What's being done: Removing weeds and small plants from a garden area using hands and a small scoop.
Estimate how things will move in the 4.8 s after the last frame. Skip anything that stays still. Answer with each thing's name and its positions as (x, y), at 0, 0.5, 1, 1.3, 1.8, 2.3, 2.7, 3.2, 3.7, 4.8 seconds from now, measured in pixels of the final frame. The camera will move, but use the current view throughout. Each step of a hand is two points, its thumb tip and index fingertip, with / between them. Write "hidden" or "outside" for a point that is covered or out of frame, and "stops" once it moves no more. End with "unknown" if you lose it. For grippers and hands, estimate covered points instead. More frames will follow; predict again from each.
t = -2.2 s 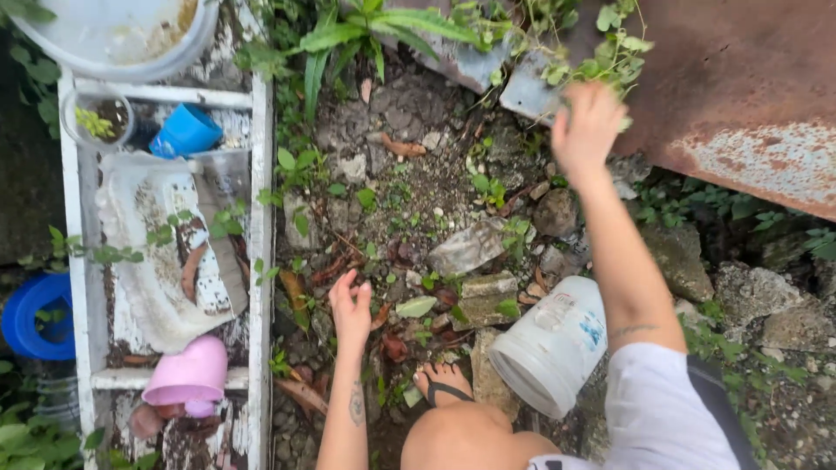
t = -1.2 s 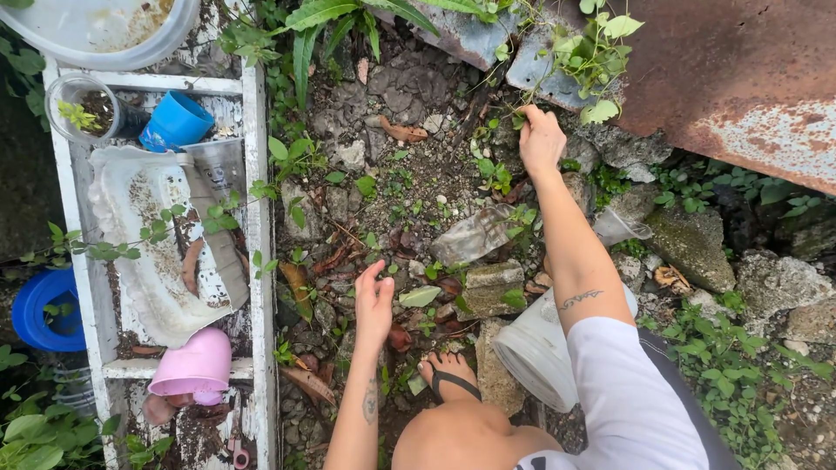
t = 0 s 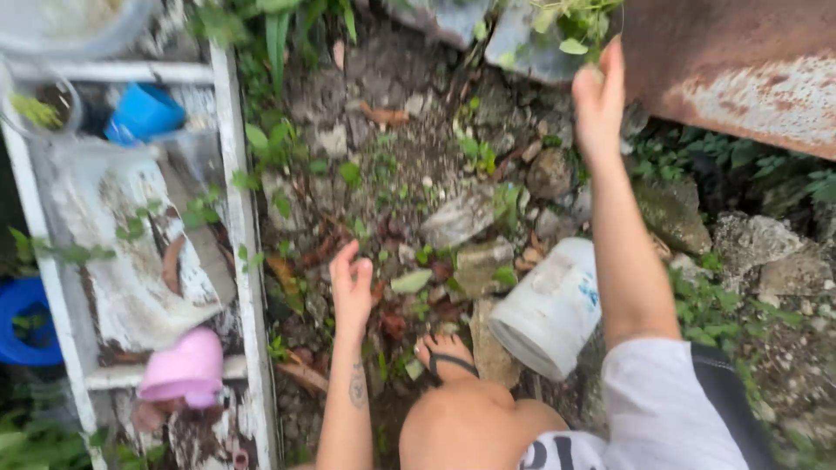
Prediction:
small leafy weed sprig: (507, 202) (503, 200) (563, 204) (553, 148) (504, 47) hidden hidden hidden hidden hidden
left hand: (368, 259)/(356, 242) (387, 259)/(376, 241) (375, 267)/(365, 250) (400, 281)/(390, 271) (385, 273)/(384, 275) (403, 250)/(403, 249) (376, 230)/(379, 229) (397, 257)/(395, 255) (350, 302)/(339, 294) (332, 353)/(323, 345)
right hand: (583, 73)/(617, 39) (519, 208)/(520, 201) (542, 199)/(535, 191) (514, 203)/(515, 203) (500, 93)/(497, 102) (452, 242)/(447, 229) (444, 225)/(450, 222) (400, 276)/(393, 273) (338, 193)/(332, 184) (303, 290)/(303, 288)

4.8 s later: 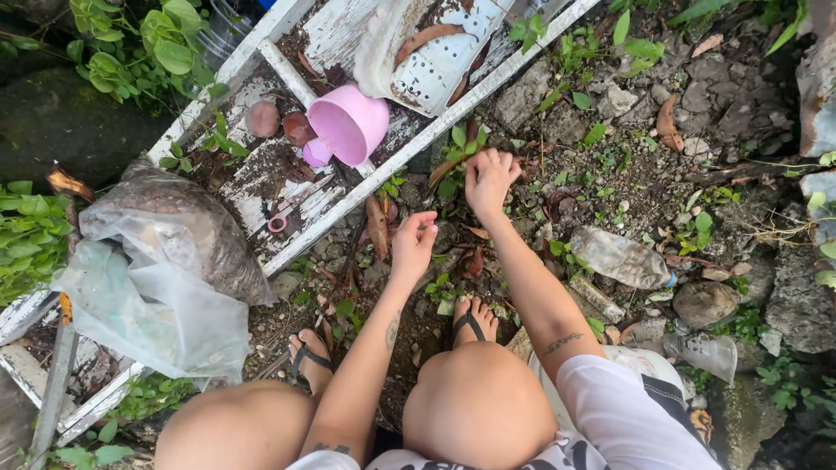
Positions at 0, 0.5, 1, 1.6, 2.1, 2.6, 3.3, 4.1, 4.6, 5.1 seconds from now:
broad-leaved weed seedling: (461, 146) (476, 204) hidden hidden hidden hidden hidden hidden hidden hidden
small bright green weed: (391, 187) (391, 187) (391, 187) (386, 195) (386, 200) (395, 209) (413, 210) hidden hidden hidden
leafy green weed clump: (594, 55) (594, 55) (594, 55) (594, 55) (594, 55) (594, 55) (594, 55) (594, 55) (602, 34) (595, 28)
left hand: (435, 227)/(434, 213) (432, 209)/(432, 201) (397, 218)/(385, 211) (387, 187)/(393, 190) (388, 198)/(393, 201) (396, 214)/(396, 213) (459, 219)/(460, 212) (537, 173)/(541, 148) (503, 170)/(503, 151) (513, 138)/(513, 121)
right hand: (469, 163)/(473, 163) (496, 185)/(501, 187) (791, 192)/(775, 195) (451, 242)/(440, 227) (418, 220)/(403, 205) (432, 217)/(429, 214) (456, 213)/(458, 201) outside (556, 38)/(576, 27) (561, 30)/(567, 31)

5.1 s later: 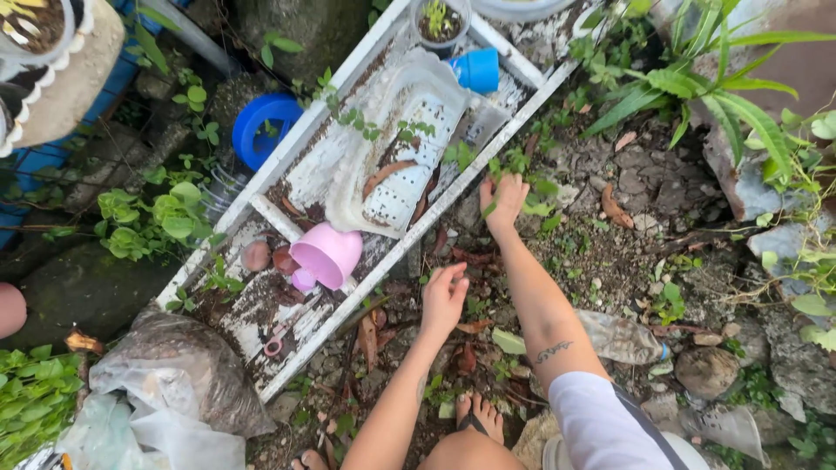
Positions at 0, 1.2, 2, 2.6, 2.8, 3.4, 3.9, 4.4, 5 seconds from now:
leafy green weed clump: (516, 170) (537, 312) (559, 330) (567, 320) (598, 323) hidden hidden hidden hidden
left hand: (465, 280)/(463, 264) (505, 332)/(512, 332) (468, 338)/(472, 335) (550, 379)/(541, 356) (565, 348)/(560, 312) (576, 331)/(575, 302) (591, 248)/(589, 227) (574, 160)/(565, 141) (536, 118)/(536, 104)
right hand: (488, 180)/(492, 180) (532, 316)/(526, 316) (543, 353)/(546, 331) (581, 349)/(575, 344) (617, 352)/(618, 347) (825, 224)/outside (695, 267)/(696, 244) (656, 164)/(682, 124) (617, 137)/(625, 108)

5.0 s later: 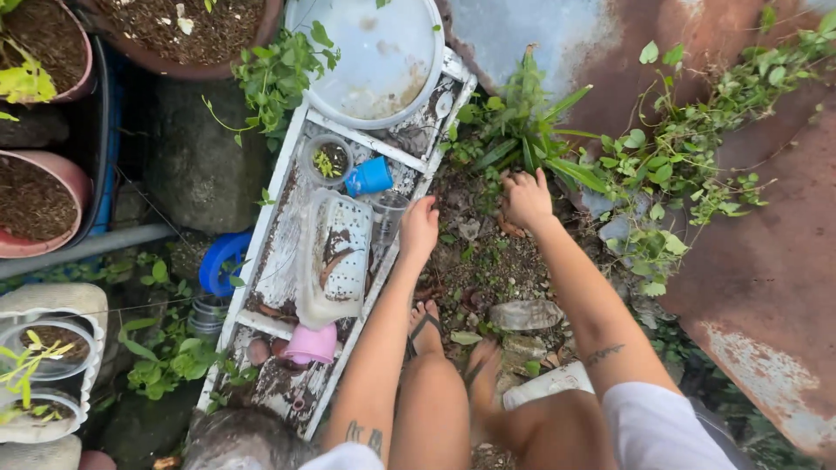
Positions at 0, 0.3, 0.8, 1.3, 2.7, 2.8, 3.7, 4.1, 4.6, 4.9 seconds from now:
bushy small-leaved weed: (483, 133) (483, 133) (497, 141) (461, 132) (450, 51) (449, 49) hidden hidden hidden hidden
bunch of long green leaves: (538, 141) (538, 141) (538, 141) (538, 141) (538, 141) (538, 141) (538, 141) (538, 141) (564, 107) (563, 119)
left hand: (435, 211)/(432, 199) (450, 150)/(451, 137) (481, 136)/(483, 137) (462, 139)/(464, 134) (458, 91)/(456, 89) (466, 78)/(461, 79) (475, 77)/(474, 63) (463, 85)/(461, 73) (485, 90)/(481, 73) (489, 110)/(505, 76)
right hand: (502, 201)/(503, 176) (497, 182)/(483, 151) (513, 165)/(503, 147) (507, 163)/(493, 145) (463, 114)/(464, 104) (468, 106)/(470, 102) (528, 109)/(525, 100) (516, 79)/(523, 50) (518, 91)/(520, 77) (519, 110)/(522, 99)

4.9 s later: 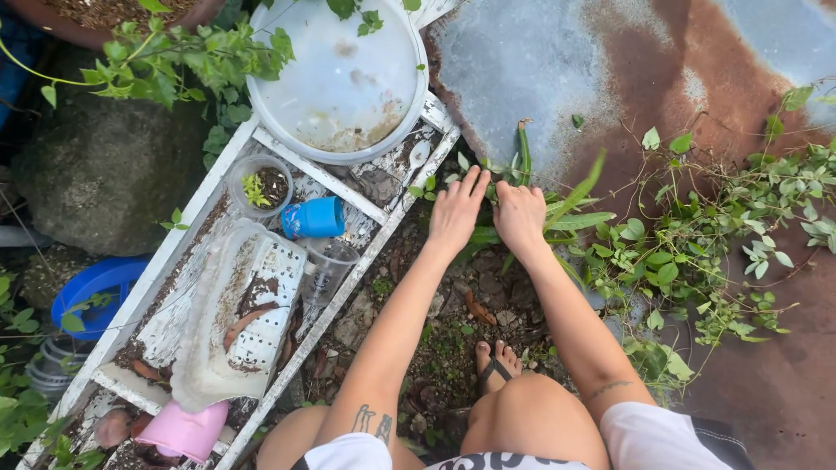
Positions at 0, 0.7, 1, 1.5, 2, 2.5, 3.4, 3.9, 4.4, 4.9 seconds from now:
bunch of long green leaves: (549, 209) (543, 220) (547, 248) (526, 245) (507, 233) (547, 245) (505, 269) (497, 293) (513, 262) (641, 188)
left hand: (464, 203)/(484, 170) (483, 210)/(489, 206) (499, 232)/(503, 230) (485, 237)/(492, 228) (471, 259)/(467, 256) (485, 211)/(490, 193) (490, 255)/(494, 247) (482, 272)/(480, 266) (487, 235)/(487, 199) (398, 192)/(396, 173)
right hand: (498, 206)/(501, 196) (508, 225)/(500, 213) (521, 242)/(519, 229) (511, 257)/(517, 242) (486, 263)/(490, 259) (717, 212)/(748, 204) (502, 260)/(492, 262) (493, 274)/(485, 273) (514, 224)/(503, 222) (457, 243)/(458, 225)

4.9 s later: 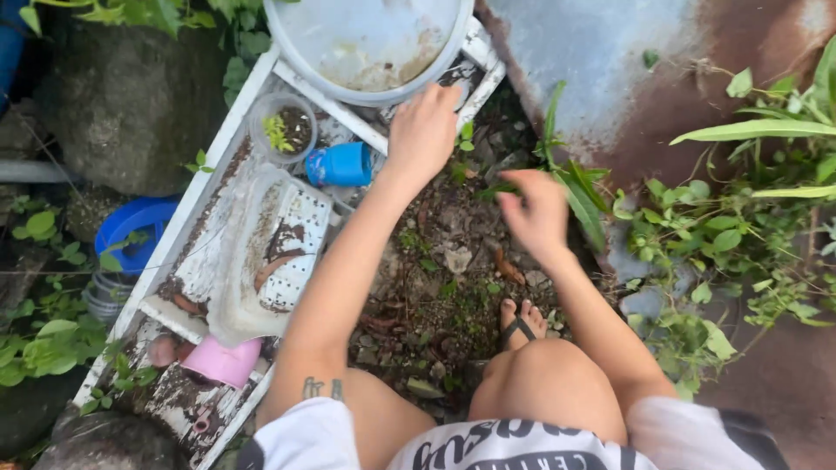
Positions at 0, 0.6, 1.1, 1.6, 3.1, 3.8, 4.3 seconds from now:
small light green sprig: (465, 137) (469, 127) (696, 184) (691, 169) (691, 169) (691, 169) hidden
left hand: (454, 120)/(455, 95) (435, 237)/(433, 231) (431, 251)/(429, 243) (439, 239)/(444, 230) (435, 264)/(441, 260) (458, 258)/(457, 245) (318, 119)/(316, 103)
right hand: (512, 191)/(518, 169) (462, 158)/(467, 156) (617, 168)/(619, 177) (541, 212)/(561, 188) (496, 306)/(501, 297) (560, 238)/(557, 236) (659, 180)/(699, 161)

